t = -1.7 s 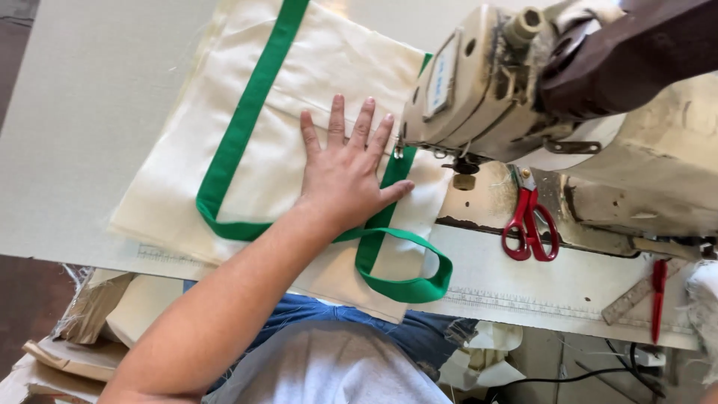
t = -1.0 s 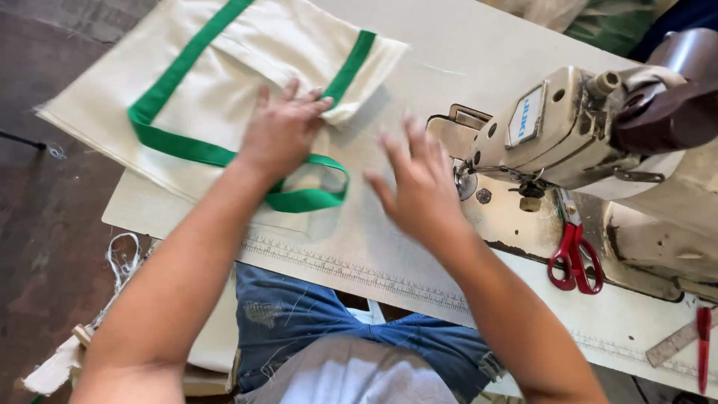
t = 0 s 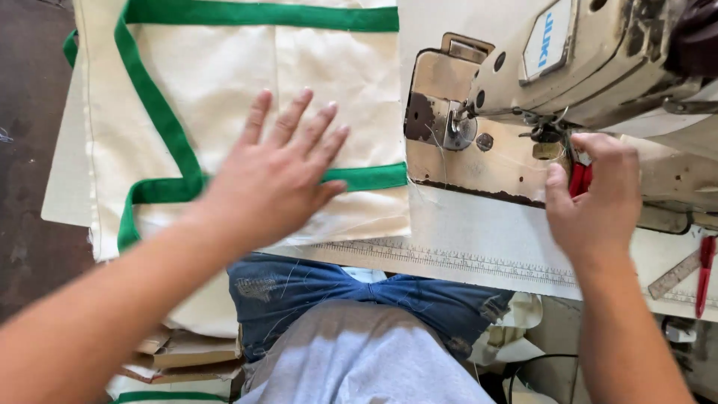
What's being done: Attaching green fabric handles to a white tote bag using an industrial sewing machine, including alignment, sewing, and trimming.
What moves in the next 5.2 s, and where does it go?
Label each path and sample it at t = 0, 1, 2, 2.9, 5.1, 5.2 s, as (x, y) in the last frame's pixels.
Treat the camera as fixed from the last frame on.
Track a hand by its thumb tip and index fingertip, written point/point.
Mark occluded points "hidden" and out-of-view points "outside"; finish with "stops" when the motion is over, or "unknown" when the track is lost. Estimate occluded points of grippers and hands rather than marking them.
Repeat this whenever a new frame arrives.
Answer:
white tote bag panel with green handles: (247, 112) (258, 162) (235, 153) (242, 93) (128, 392) (128, 392)
red-handled scissors: (579, 174) (578, 193) (476, 264) (573, 170) stops
left hand: (349, 187)/(351, 125) (390, 312)/(388, 244) (317, 248)/(350, 206) (293, 108)/(270, 35) (233, 310)/(235, 319) (218, 281)/(217, 288)
right hand: (558, 167)/(579, 139) (584, 229)/(585, 222) (471, 301)/(468, 301) (480, 148)/(497, 114) (480, 177)/(489, 180) (450, 231)/(454, 191)

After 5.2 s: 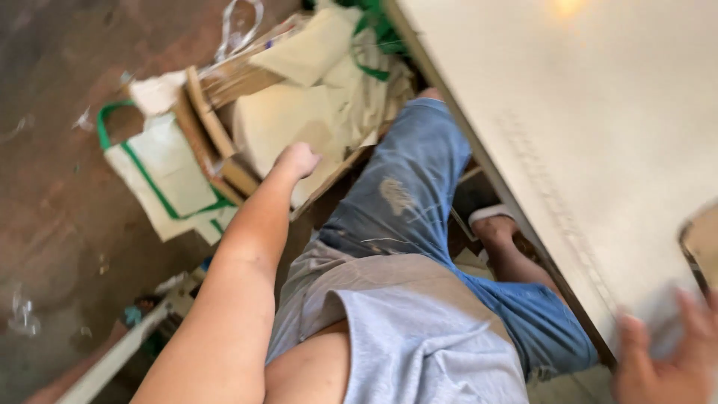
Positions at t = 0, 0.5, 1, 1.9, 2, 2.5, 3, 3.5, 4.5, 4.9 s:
large white fabric panel: (289, 129) (289, 129) (272, 120) (275, 126) (273, 128) outside (706, 120) outside (522, 69) (598, 107)
left hand: (321, 155)/(311, 158) (324, 137)/(323, 140) (332, 84)/(319, 93) (323, 95)/(314, 102) (312, 96)/(302, 106) outside (636, 291)/(615, 235) outside (572, 21)/outside (619, 151)/(666, 61)
right hand: (629, 316)/(682, 293) (584, 281)/(627, 259) (527, 199)/(588, 158) (517, 200)/(586, 150) (517, 220)/(595, 165) (518, 242)/(608, 188) (673, 314)/(709, 285) (642, 208)/(682, 171) (578, 209)/(618, 174) (709, 193)/outside

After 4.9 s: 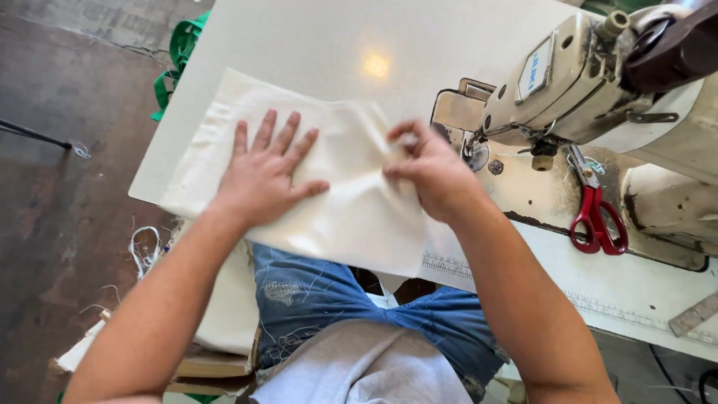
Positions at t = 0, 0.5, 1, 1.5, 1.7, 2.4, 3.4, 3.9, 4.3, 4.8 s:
large white fabric panel: (309, 174) (290, 180) (292, 91) (305, 189) (331, 202) (442, 280) (446, 248) (448, 247) (435, 245) (455, 252)
loose strand of white thread: hidden hidden hidden hidden hidden hidden hidden hidden (285, 114) (212, 113)
left hand: (330, 188)/(317, 134) (221, 229)/(218, 180) (80, 92)/(108, 78) (386, 179)/(395, 117) (386, 180)/(385, 164) (450, 258)/(482, 206) (400, 227)/(391, 183) (417, 239)/(433, 231) (253, 106)/(259, 58) (408, 268)/(409, 203)
right hand: (384, 176)/(392, 136) (388, 226)/(392, 211) (463, 159)/(458, 150) (403, 245)/(405, 248) (436, 236)/(475, 211) (530, 292)/(535, 273) (511, 217)/(516, 196) (501, 220)/(523, 228) (512, 225)/(538, 236) (521, 235)/(536, 218)

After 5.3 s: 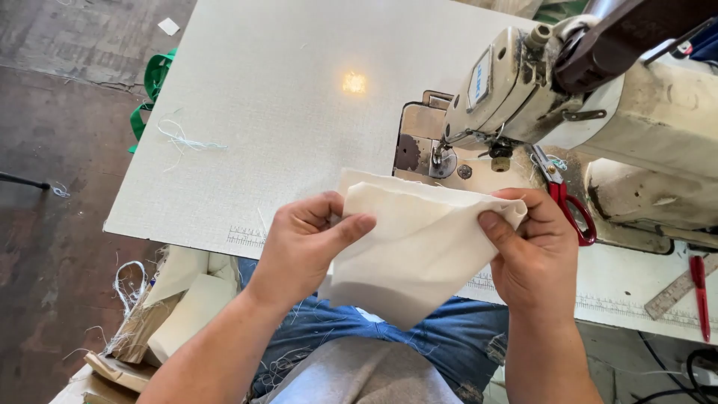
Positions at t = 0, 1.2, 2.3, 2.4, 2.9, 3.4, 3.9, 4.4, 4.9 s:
red-handled scissors: (558, 191) (558, 191) (562, 211) (566, 245) (488, 310) (522, 279) (551, 225) stops
large white fabric panel: (415, 247) (391, 233) (371, 278) (374, 281) (368, 281) (364, 276) (369, 280) (438, 293) (389, 285)
left hand: (365, 222)/(355, 225) (322, 184)/(282, 128) (439, 242)/(440, 241) (439, 242)/(440, 244) (445, 247)/(447, 248) (439, 253)/(436, 223) (503, 373)/(558, 381) (440, 315)/(465, 306) (272, 242)/(243, 234)
right hand: (488, 214)/(498, 198) (495, 217)/(500, 205) (555, 243)/(571, 243) (575, 285)/(571, 297) (475, 360)/(519, 343) (504, 315)/(538, 316) (433, 294)/(427, 257) (495, 256)/(478, 247) (530, 268)/(545, 239)

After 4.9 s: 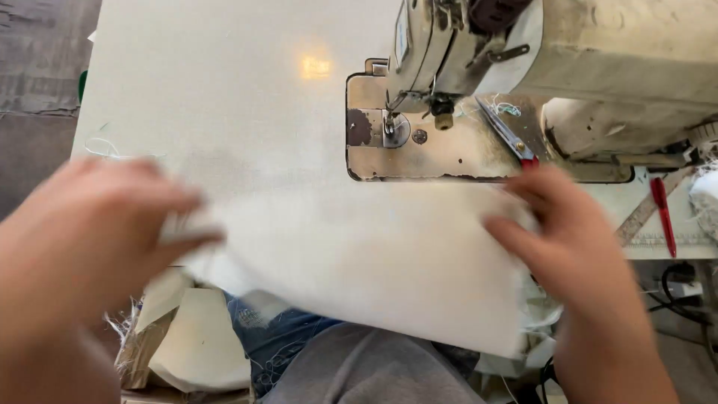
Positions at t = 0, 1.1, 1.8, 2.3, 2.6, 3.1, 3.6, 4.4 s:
large white fabric panel: (370, 264) (282, 195) stops
small white fabric pocket piece: hidden outside outside outside (591, 385) (392, 241) (364, 234) (369, 238)
left hand: (221, 246)/(188, 243) (344, 215)/(328, 170) (352, 338)/(373, 335) outside/(516, 389) (546, 351)/(545, 305) (403, 312)/(381, 326) (362, 224)/(352, 212) (334, 224)/(332, 153)
right hand: (488, 222)/(499, 190) outside outside outside outside (454, 195)/(442, 187) (393, 243)/(382, 220) (391, 206)/(385, 181)

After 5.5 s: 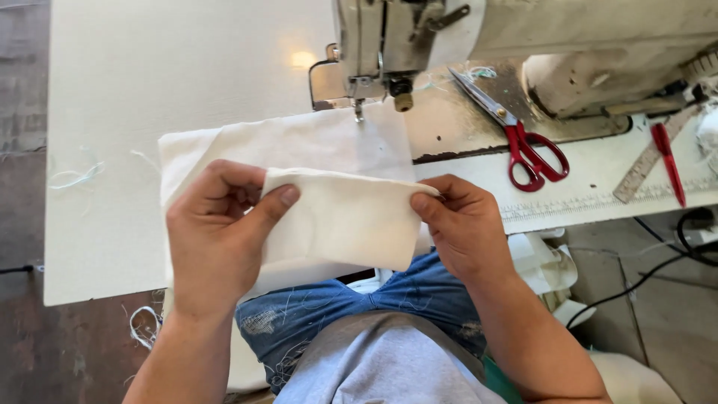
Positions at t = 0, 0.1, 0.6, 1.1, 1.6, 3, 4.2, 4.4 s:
red-handled scissors: (515, 132) (515, 132) (515, 132) (515, 132) (515, 132) (460, 273) (505, 134) (505, 134)
small white fabric pocket piece: (342, 215) (344, 219) (366, 234) (348, 227) (369, 253) (363, 237) (331, 293) (298, 190)
left hand: (294, 190)/(269, 188) (291, 194)/(264, 189) (376, 230)/(368, 232) (314, 210)/(308, 215) (389, 261)/(390, 261) (373, 229)/(373, 228) (240, 320)/(244, 306) (229, 173)/(215, 177)
right hand: (418, 199)/(419, 188) (419, 196)/(420, 188) (377, 230)/(380, 223) (413, 199)/(407, 199) (398, 259)/(396, 259) (456, 333)/(504, 312) (399, 257)/(386, 240) (365, 153)/(378, 121)

